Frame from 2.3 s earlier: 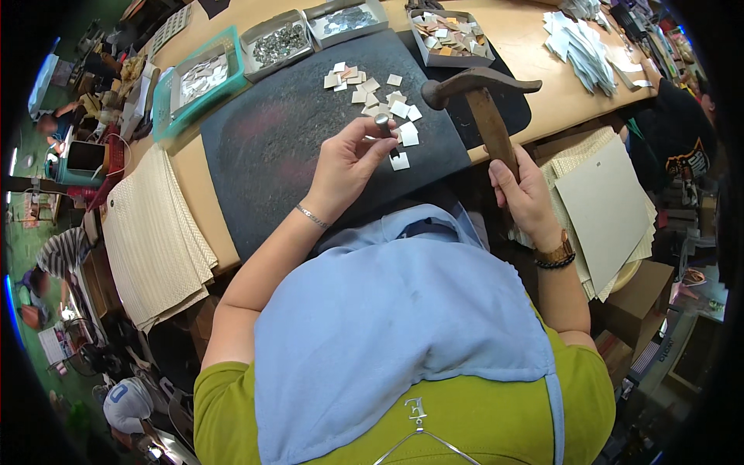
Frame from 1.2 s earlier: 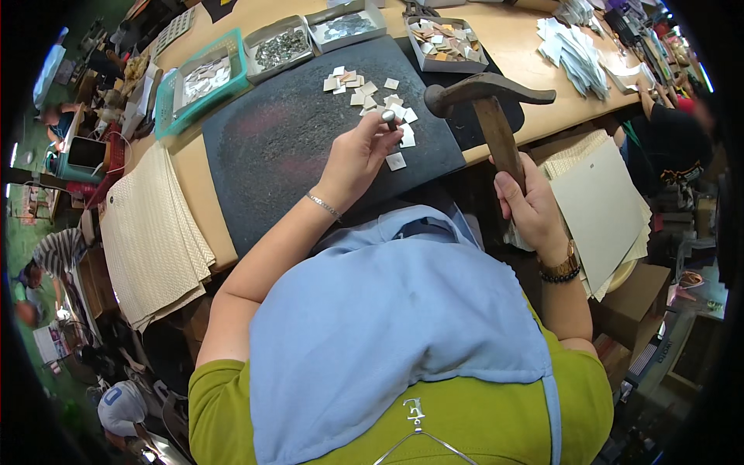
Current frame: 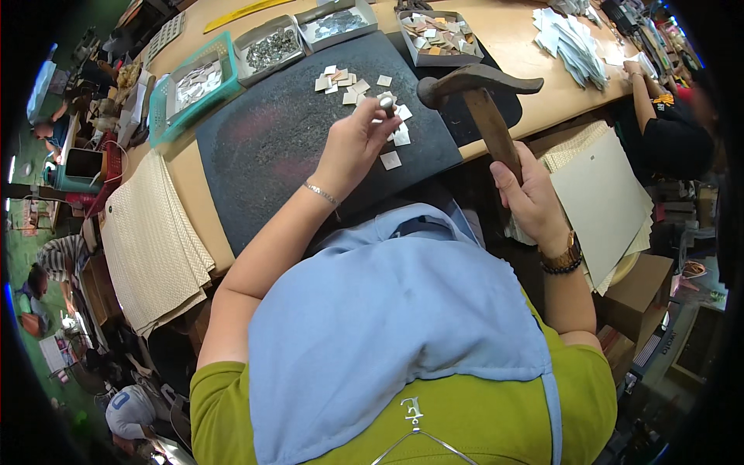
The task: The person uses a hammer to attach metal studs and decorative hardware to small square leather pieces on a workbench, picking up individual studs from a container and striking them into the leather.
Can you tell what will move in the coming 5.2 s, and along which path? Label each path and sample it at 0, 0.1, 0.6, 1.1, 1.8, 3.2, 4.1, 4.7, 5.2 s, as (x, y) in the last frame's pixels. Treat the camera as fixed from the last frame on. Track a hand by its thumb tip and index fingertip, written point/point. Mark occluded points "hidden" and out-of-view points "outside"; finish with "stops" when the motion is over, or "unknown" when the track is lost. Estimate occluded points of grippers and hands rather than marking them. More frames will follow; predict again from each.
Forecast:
wooden-handled hammer: (487, 117) (483, 117) (529, 88) (465, 121) (558, 55) (455, 115) (432, 156) (446, 103) (443, 96)
metal punch rod: (387, 109) (391, 102) (406, 108) (371, 94) (379, 116) (367, 112) (334, 113) (346, 118) (338, 110)
left hand: (396, 122)/(389, 113) (398, 115)/(391, 106) (408, 120)/(403, 108) (379, 106)/(373, 100) (385, 130)/(375, 121) (376, 123)/(368, 117) (342, 113)/(341, 108) (352, 131)/(344, 120) (351, 121)/(342, 113)
right hand: (493, 165)/(494, 154) (490, 164)/(491, 154) (493, 147)/(496, 123) (478, 162)/(479, 152) (536, 114)/(516, 87) (465, 169)/(466, 152) (454, 189)/(459, 173) (456, 156)/(456, 139) (450, 143)/(447, 136)

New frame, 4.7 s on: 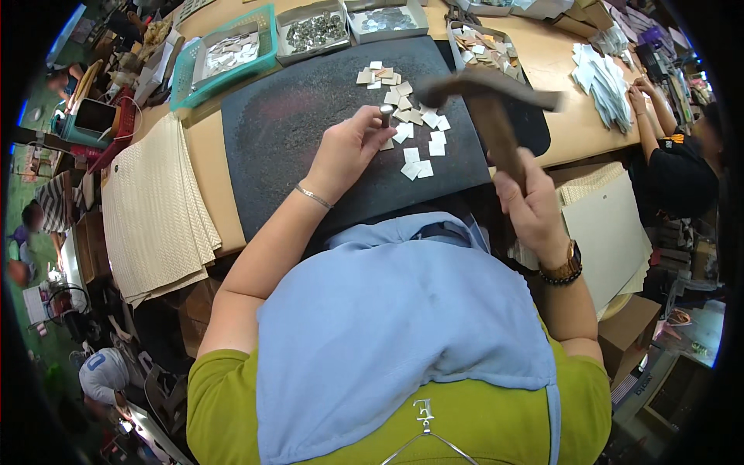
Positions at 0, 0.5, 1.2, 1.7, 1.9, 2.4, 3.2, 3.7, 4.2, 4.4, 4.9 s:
wooden-handled hammer: (493, 126) (490, 117) (552, 87) (495, 117) (497, 118) (483, 129) (481, 143) (586, 94) (506, 118) (489, 131) (472, 137)
metal punch rod: (386, 117) (380, 108) (401, 116) (400, 101) (413, 111) (418, 124) (398, 93) (413, 95) (389, 99) (379, 101) (382, 94)
left hand: (389, 131)/(383, 119) (392, 121)/(383, 111) (406, 128)/(397, 118) (406, 116)/(395, 110) (417, 125)/(406, 117) (423, 133)/(419, 120) (405, 104)/(399, 96) (414, 109)/(407, 95) (398, 109)/(383, 101) (386, 108)/(376, 104) (389, 102)/(379, 96)
right hand: (493, 178)/(494, 161) (489, 165)/(485, 156) (506, 153)/(504, 128) (498, 165)/(492, 160) (502, 165)/(496, 159) (492, 173)/(496, 164) (485, 183)/(482, 179) (541, 133)/(533, 112) (504, 161)/(502, 156) (491, 172)/(491, 165) (482, 174)/(487, 165)

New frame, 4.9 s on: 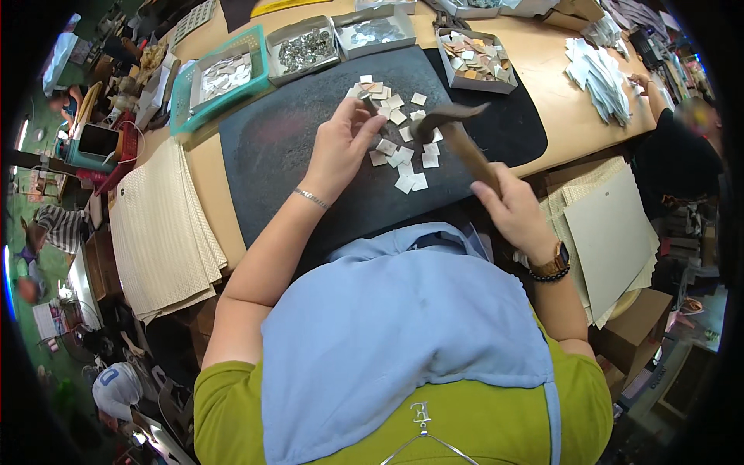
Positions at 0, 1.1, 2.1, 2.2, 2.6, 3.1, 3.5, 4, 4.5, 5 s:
wooden-handled hammer: (464, 146) (487, 125) (490, 161) (489, 160) (490, 162) (504, 158) (521, 150) (514, 143) (508, 110) (497, 137)
metal punch rod: (372, 110) (391, 117) (406, 128) (402, 125) (400, 118) (432, 101) (431, 88) (439, 97) (437, 94) (409, 78)
left hand: (379, 118)/(370, 113) (396, 126)/(391, 119) (412, 138)/(403, 131) (410, 137)/(404, 134) (413, 122)/(413, 135) (437, 108)/(425, 109) (435, 88)/(435, 85) (448, 101)/(442, 94) (445, 102)/(438, 96) (420, 84)/(414, 79)
right hand: (475, 184)/(482, 174) (491, 166)/(496, 157) (490, 194)/(491, 187) (488, 193)/(489, 187) (485, 192)/(485, 185) (498, 188)/(490, 187) (514, 182)/(505, 180) (510, 176)/(502, 173) (514, 151)/(517, 140) (499, 171)/(501, 166)

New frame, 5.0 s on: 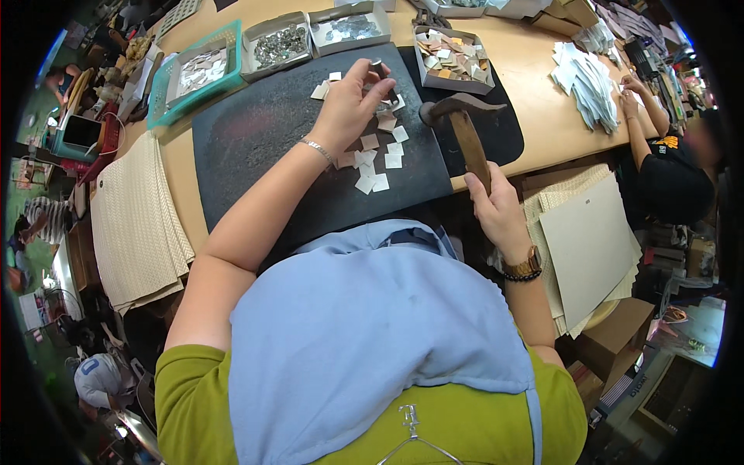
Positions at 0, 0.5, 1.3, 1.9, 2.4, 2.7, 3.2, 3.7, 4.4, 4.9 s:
wooden-handled hammer: (468, 139) (456, 137) (465, 130) (462, 128) (547, 93) (444, 123) (432, 170) (432, 169) (460, 139) (469, 120)
metal punch rod: (379, 77) (375, 99) (364, 94) (377, 106) (387, 110) (380, 120) (346, 98) (367, 101) (361, 106) (370, 112)
left hand: (390, 83)/(385, 78) (386, 103)/(379, 98) (365, 103)/(369, 92) (378, 114)/(382, 101) (384, 123)/(387, 109) (387, 127)/(382, 117) (362, 105)/(365, 107) (375, 112)/(369, 107) (364, 110)/(361, 101) (374, 125)/(370, 116)
right hand: (468, 175)/(472, 170) (460, 167)/(471, 163) (466, 165)/(468, 164) (464, 165)/(465, 160) (502, 144)/(496, 123) (458, 168)/(467, 156) (440, 203)/(452, 193) (441, 202)/(450, 191) (460, 182)/(463, 177) (464, 168)/(465, 154)

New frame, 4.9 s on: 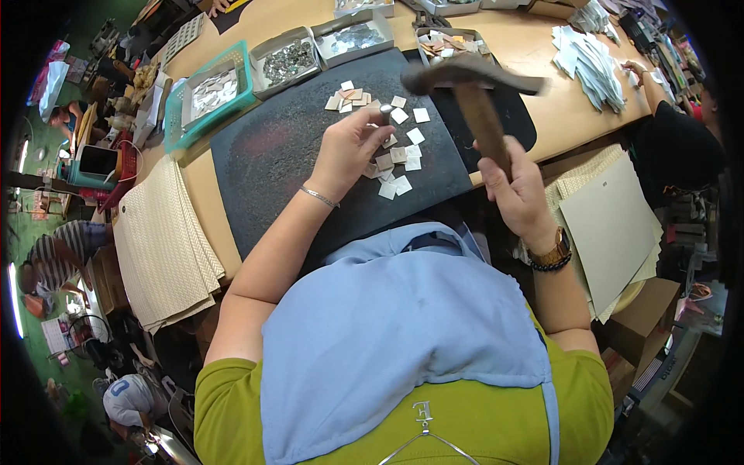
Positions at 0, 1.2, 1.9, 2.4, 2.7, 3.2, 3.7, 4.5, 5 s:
wooden-handled hammer: (480, 115) (491, 97) (473, 117) (465, 117) (607, 62) (450, 115) (437, 149) (433, 142) (441, 138)
metal punch rod: (385, 117) (397, 90) (357, 85) (372, 101) (380, 101) (356, 100) (330, 101) (347, 113) (348, 125)
left hand: (390, 130)/(385, 121) (402, 102)/(394, 96) (367, 92)/(365, 91) (379, 110)/(368, 104) (384, 113)/(374, 103) (364, 103)/(360, 101) (341, 102)/(346, 100) (363, 120)/(355, 115) (360, 138)/(353, 126)
right hand: (481, 162)/(481, 149) (493, 142)/(490, 134) (479, 158)/(483, 158) (475, 155)/(478, 152) (535, 96)/(520, 66) (459, 155)/(467, 153) (449, 176)/(460, 170) (446, 170)/(461, 167) (450, 170)/(464, 168)

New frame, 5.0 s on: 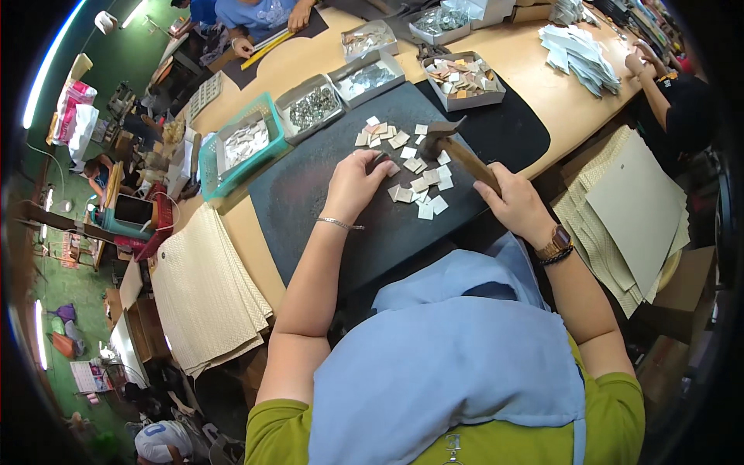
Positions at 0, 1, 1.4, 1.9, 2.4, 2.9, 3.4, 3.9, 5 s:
wooden-handled hammer: (464, 157) (469, 154) (469, 150) (431, 144) (455, 158) (470, 141) (471, 140) (471, 141) (500, 66)
metal punch rod: (378, 160) (380, 152) (383, 149) (386, 160) (366, 147) (394, 134) (388, 111) (373, 120) (399, 122)
left hand: (391, 170)/(383, 161) (381, 150)/(374, 140) (390, 157)/(382, 147) (399, 162)/(391, 154) (373, 149)/(372, 148) (401, 137)/(394, 133) (396, 115)/(392, 117) (383, 124)/(381, 125) (406, 131)/(395, 122)
right hand: (478, 185)/(490, 181) (482, 184)/(494, 180) (482, 182)/(491, 180) (457, 173)/(463, 156) (469, 186)/(475, 184) (477, 174)/(476, 182) (477, 172)/(475, 182) (477, 173)/(477, 184) (474, 128)/(471, 110)

